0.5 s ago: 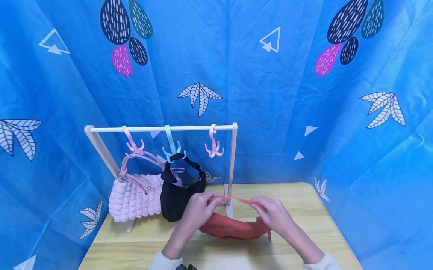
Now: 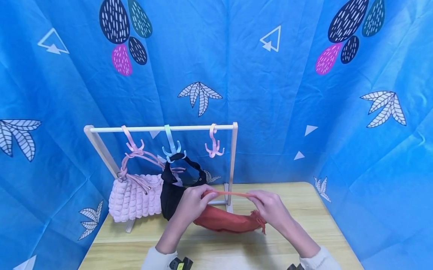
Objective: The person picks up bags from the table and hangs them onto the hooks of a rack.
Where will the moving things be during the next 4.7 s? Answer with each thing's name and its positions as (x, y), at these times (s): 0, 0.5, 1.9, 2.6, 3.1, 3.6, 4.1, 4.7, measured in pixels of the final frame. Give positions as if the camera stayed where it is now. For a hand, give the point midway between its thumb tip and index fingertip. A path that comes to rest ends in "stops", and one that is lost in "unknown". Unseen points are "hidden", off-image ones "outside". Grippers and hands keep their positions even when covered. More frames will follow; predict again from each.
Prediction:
orange-red waist bag: (229, 221) (226, 216) (220, 192) (215, 184) (215, 184) (215, 183) (215, 186) (216, 191)
left hand: (215, 194) (212, 185) (203, 158) (199, 146) (200, 145) (199, 145) (198, 147) (197, 150)
right hand: (245, 198) (243, 191) (237, 162) (234, 152) (233, 150) (231, 150) (229, 153) (229, 156)

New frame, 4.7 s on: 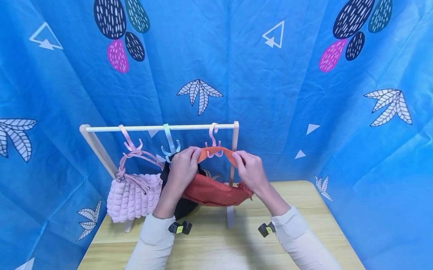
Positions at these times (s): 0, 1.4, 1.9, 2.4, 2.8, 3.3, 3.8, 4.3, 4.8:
orange-red waist bag: (216, 192) (215, 208) stops
left hand: (197, 150) (199, 159) (199, 162) (198, 165) (197, 169) (196, 170) (195, 171) (196, 174) (194, 177)
right hand: (230, 156) (227, 162) (227, 164) (228, 168) (226, 168) (228, 172) (230, 176) (230, 179) (230, 184)

